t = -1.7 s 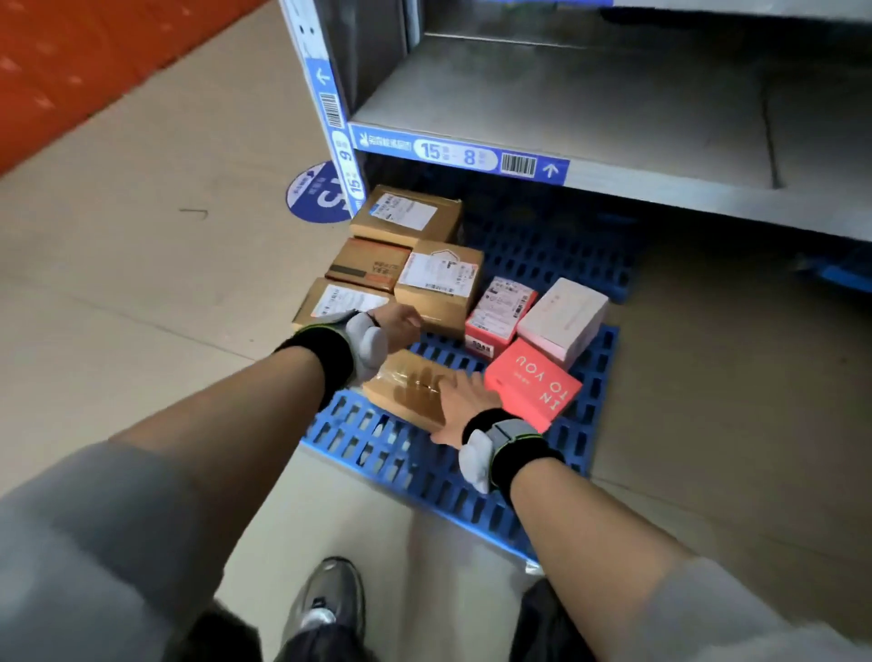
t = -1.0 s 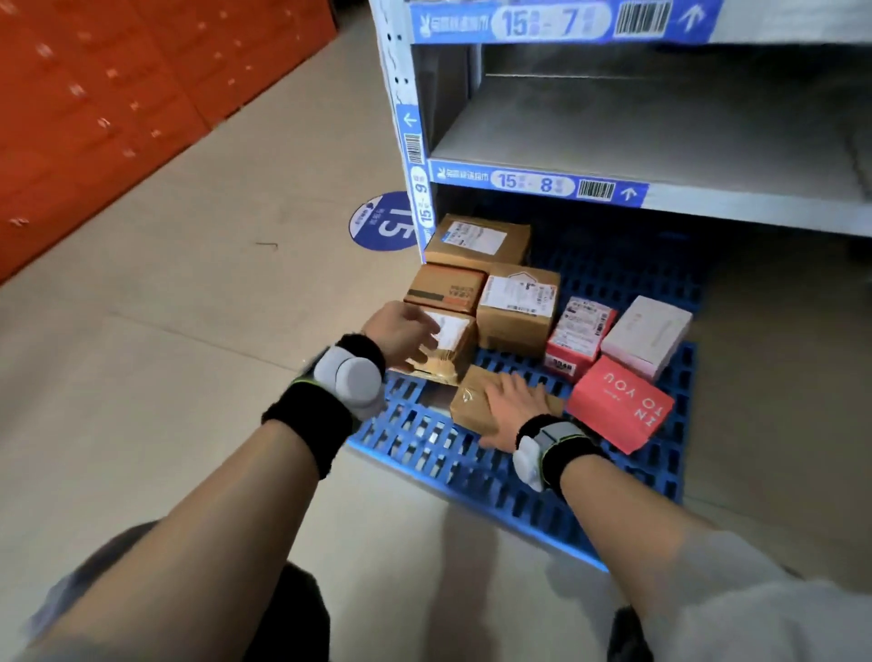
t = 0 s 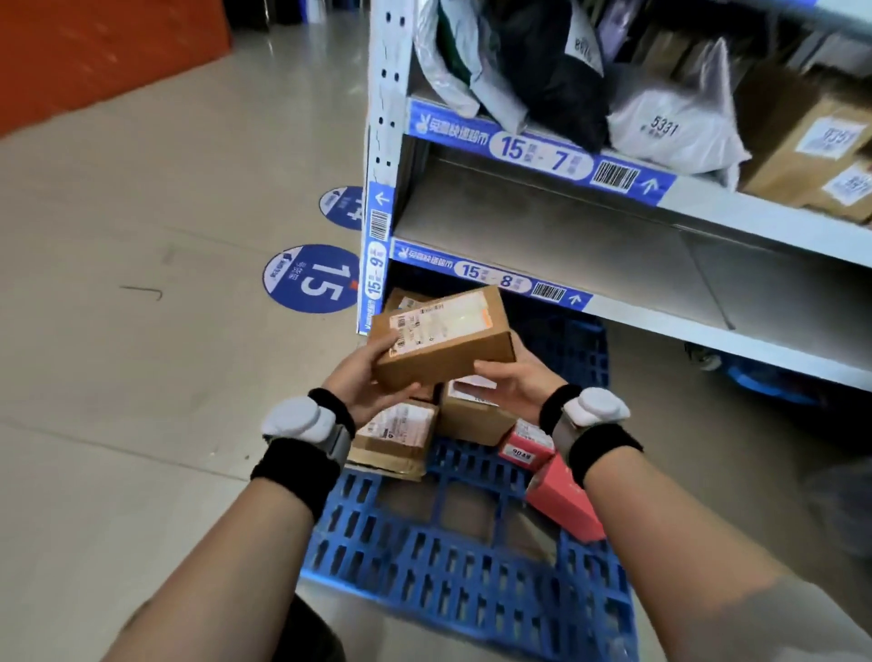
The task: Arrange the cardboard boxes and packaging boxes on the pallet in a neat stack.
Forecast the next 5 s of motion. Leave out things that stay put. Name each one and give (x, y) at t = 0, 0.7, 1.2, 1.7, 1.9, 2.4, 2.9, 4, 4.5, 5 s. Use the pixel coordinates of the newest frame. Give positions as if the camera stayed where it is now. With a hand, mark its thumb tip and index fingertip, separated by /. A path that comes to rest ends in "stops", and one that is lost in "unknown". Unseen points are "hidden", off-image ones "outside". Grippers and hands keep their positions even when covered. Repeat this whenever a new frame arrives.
flat taped cardboard box: (443, 337) (402, 473) (368, 501) (374, 494) stops
tall cardboard box with hexagon print: (477, 410) (477, 410) (477, 410) (477, 410) (477, 410) (479, 393) (485, 376) (482, 481) (464, 496) (464, 496)
left hand: (401, 335)/(399, 341) (363, 451)/(364, 443) (316, 505)/(315, 487) (332, 486)/(328, 481) (365, 430)/(354, 415) (410, 418)/(418, 394) (415, 442)/(414, 414) (387, 556)/(428, 462) (375, 515)/(408, 465) (371, 370)/(357, 355)
right hand: (468, 369)/(478, 331) (442, 469)/(441, 477) (406, 496)/(416, 498) (437, 454)/(447, 463) (461, 393)/(472, 395) (460, 426)/(472, 353) (472, 395)/(501, 334) (453, 445)/(529, 432) (463, 433)/(502, 409) (434, 373)/(443, 383)

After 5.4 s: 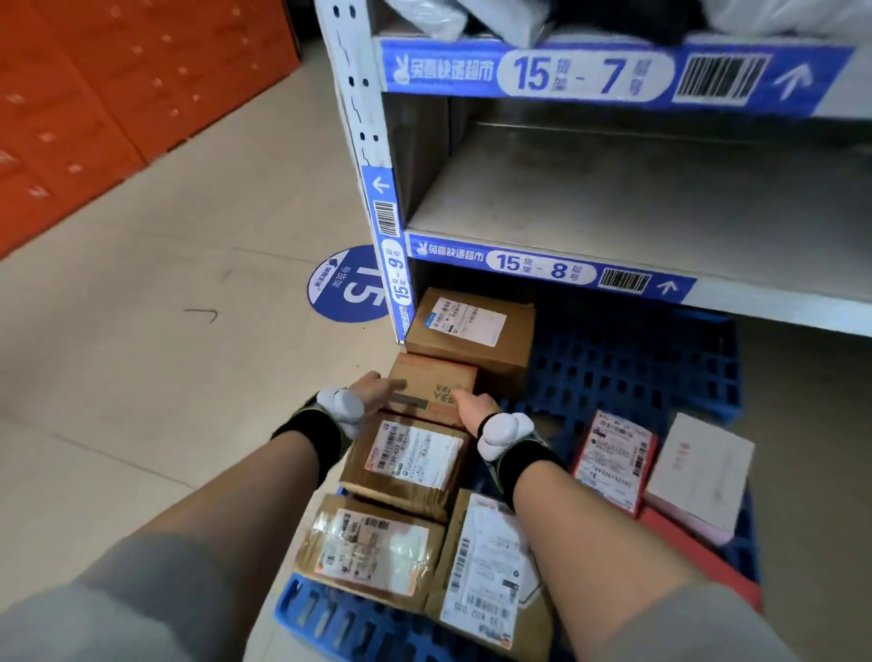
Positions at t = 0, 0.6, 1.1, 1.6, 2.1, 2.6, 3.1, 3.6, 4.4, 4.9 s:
flat taped cardboard box: (372, 553) (372, 553) (372, 553) (372, 553) (372, 553) (372, 553) (372, 553) (349, 561) (387, 538) (387, 538)
small orange-brown cardboard box: (431, 388) (400, 332) (429, 348) (420, 381) (428, 386) stops
worn brown cardboard box with white label: (407, 463) (407, 463) (407, 463) (407, 463) (407, 463) (402, 458) (403, 455) (393, 447) stops
left hand: (409, 383)/(390, 390) (361, 282)/(347, 309) (387, 329)/(366, 342) (377, 390)/(380, 377) (397, 401)/(396, 381) (386, 447)/(373, 439) (355, 460)/(324, 494) (337, 546)/(322, 555) (381, 404)/(379, 407) (585, 472)/(589, 440)
right hand: (453, 388)/(474, 402) (465, 295)/(452, 345) (475, 331)/(489, 352) (453, 380)/(457, 392) (450, 403)/(466, 404) (438, 440)/(467, 447) (422, 496)/(431, 467) (361, 567)/(374, 519) (413, 447)/(434, 422) (607, 442)/(640, 435)

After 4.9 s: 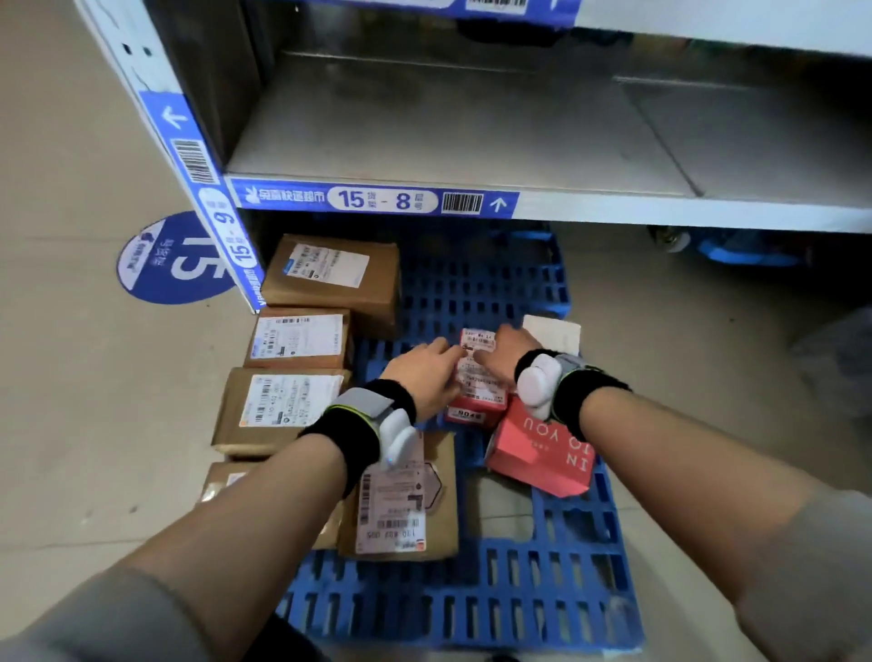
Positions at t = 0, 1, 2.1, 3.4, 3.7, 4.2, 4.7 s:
small red box with large label: (478, 375) (378, 361) (383, 358) (380, 349) stops
pale pink box: (552, 338) (552, 338) (462, 319) (445, 351) (443, 358) stops
coral IN TO YOU box: (541, 446) (541, 446) (541, 446) (541, 446) (540, 455) (518, 356) (450, 322)
left hand: (459, 381)/(458, 354) (372, 389)/(362, 347) (385, 360)/(384, 323) (362, 386)/(368, 335) (431, 363)/(437, 341) (475, 323)/(472, 345) (435, 336)/(409, 295)
right hand: (474, 352)/(499, 340) (386, 358)/(393, 353) (493, 309)/(485, 311) (465, 335)/(490, 331) (496, 459)/(500, 388) (530, 378)/(554, 306) (469, 312)/(490, 292)

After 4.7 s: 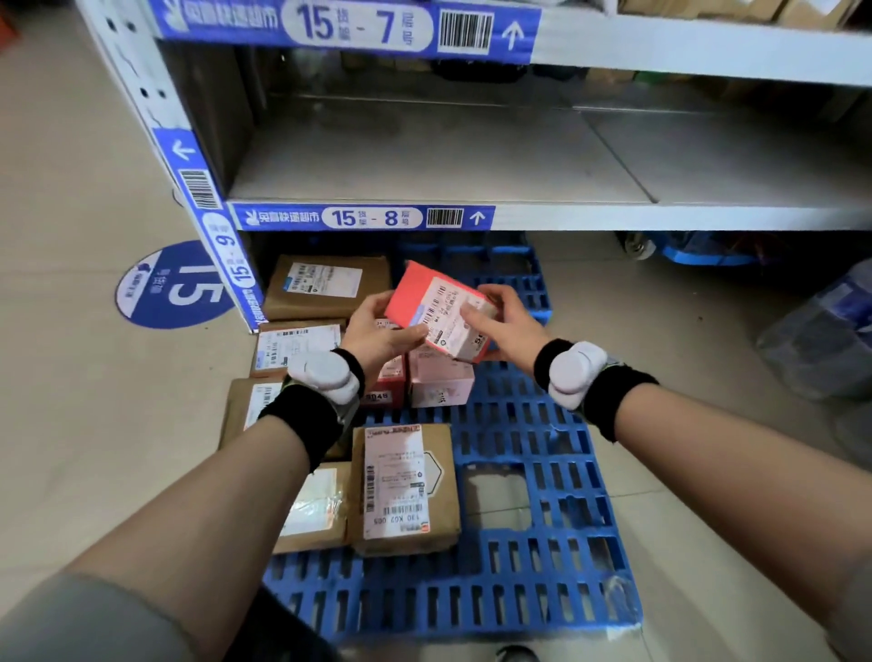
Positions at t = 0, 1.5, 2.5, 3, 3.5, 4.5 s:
tall cardboard box with hexagon print: (403, 487) (403, 487) (401, 432) (394, 425) stops
coral IN TO YOU box: (441, 313) (493, 352) stops
left hand: (428, 332)/(402, 299) (403, 375)/(424, 355) (344, 413)/(351, 407) (297, 431)/(266, 396) (285, 387)/(233, 382) (349, 345)/(329, 313)
right hand: (458, 309)/(476, 293) (503, 361)/(501, 372) (396, 412)/(412, 386) (378, 475)/(385, 372) (387, 366)/(414, 329) (465, 356)/(485, 327)

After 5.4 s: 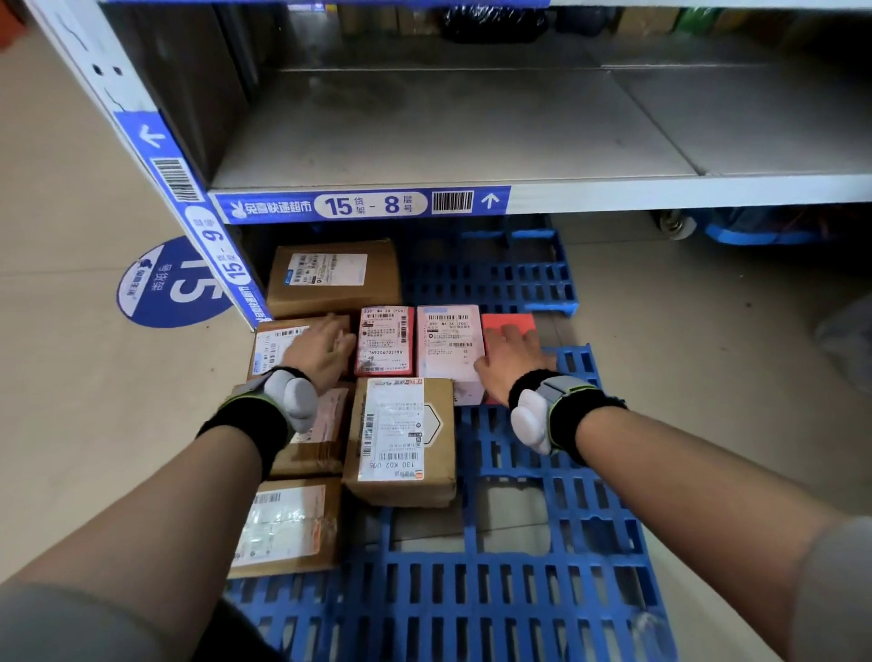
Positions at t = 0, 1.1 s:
left hand: (352, 334)/(347, 324) (277, 394)/(245, 381)
right hand: (481, 358)/(488, 336) (488, 349)/(519, 318)

